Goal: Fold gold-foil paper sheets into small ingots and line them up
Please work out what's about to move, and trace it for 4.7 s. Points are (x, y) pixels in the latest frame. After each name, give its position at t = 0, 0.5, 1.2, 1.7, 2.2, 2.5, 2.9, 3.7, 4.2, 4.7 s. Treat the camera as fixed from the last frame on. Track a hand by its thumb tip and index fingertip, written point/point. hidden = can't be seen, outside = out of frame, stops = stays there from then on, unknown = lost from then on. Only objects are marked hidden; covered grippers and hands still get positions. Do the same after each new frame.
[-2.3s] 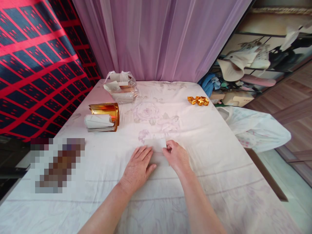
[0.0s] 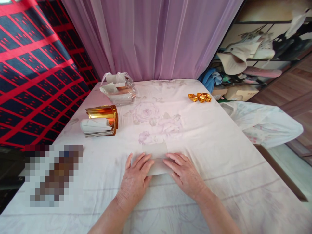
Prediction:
left hand: (147, 173)/(154, 163) (146, 170)/(150, 170) (147, 166)/(154, 154) (162, 181)/(163, 164) stops
right hand: (171, 169)/(162, 162) (170, 168)/(164, 164) (168, 157)/(166, 162) (167, 157)/(167, 162) (167, 156)/(167, 159) (167, 156)/(167, 159) (166, 156)/(168, 160) (167, 156)/(168, 158) (167, 155)/(168, 152) (171, 155)/(168, 155)

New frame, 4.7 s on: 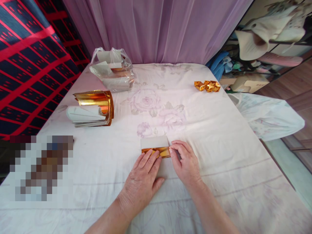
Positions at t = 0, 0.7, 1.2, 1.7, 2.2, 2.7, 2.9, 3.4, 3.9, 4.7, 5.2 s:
left hand: (161, 177)/(161, 158) (160, 176)/(161, 157) (160, 176)/(161, 157) (161, 176)/(161, 158) (161, 174)/(161, 157) (160, 174)/(163, 157) (160, 173)/(162, 157) (158, 173)/(159, 156) (150, 175)/(150, 157) (143, 175)/(144, 159) (145, 174)/(146, 160)
right hand: (172, 149)/(169, 149) (165, 154)/(165, 154) (167, 154)/(167, 154) (174, 153)/(171, 154) (167, 148)/(162, 147) (166, 150)/(162, 149) (166, 150)/(161, 149) (166, 150)/(162, 149) (165, 150)/(162, 149) (165, 150)/(161, 150) (154, 153)/(154, 154)

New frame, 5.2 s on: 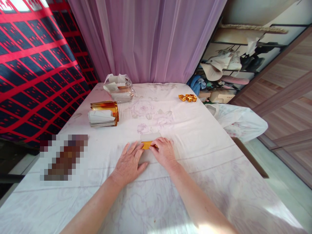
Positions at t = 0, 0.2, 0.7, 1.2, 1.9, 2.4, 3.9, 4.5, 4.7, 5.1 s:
left hand: (145, 162)/(145, 151) (145, 162)/(144, 152) (149, 161)/(148, 149) (148, 160)/(148, 148) (142, 159)/(143, 150) (142, 159)/(147, 149) (146, 159)/(148, 150) (147, 157)/(149, 153) stops
right hand: (151, 146)/(151, 147) (159, 146)/(158, 147) (163, 145)/(161, 146) (154, 144)/(153, 145) (162, 144)/(159, 144) (163, 144)/(159, 145) (152, 155)/(148, 147) (157, 152)/(154, 145) (157, 152)/(154, 145) (154, 152)/(151, 151)

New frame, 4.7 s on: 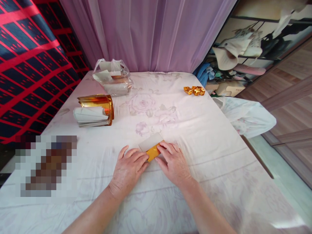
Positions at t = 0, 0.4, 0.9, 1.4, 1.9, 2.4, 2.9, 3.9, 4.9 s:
left hand: (146, 160)/(149, 158) (147, 160)/(149, 159) (146, 158)/(149, 157) (144, 157)/(148, 157) (145, 156)/(147, 156) (140, 155)/(145, 152) (147, 166)/(152, 156) (152, 171)/(151, 158) (152, 170)/(151, 156)
right hand: (158, 157)/(155, 148) (156, 157)/(152, 155) (155, 155)/(153, 155) (151, 158)/(150, 157) (150, 158)/(149, 156) (155, 154)/(153, 155) stops

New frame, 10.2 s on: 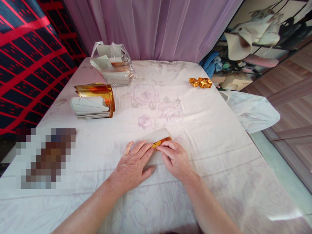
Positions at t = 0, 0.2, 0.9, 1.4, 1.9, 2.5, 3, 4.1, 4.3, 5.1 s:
left hand: (153, 165)/(155, 149) (152, 165)/(155, 149) (152, 165)/(156, 150) (153, 165)/(155, 150) (153, 165)/(155, 150) (149, 164)/(151, 148) (147, 163)/(149, 148) (151, 162)/(151, 149) (149, 161)/(150, 148) (145, 158)/(149, 147)

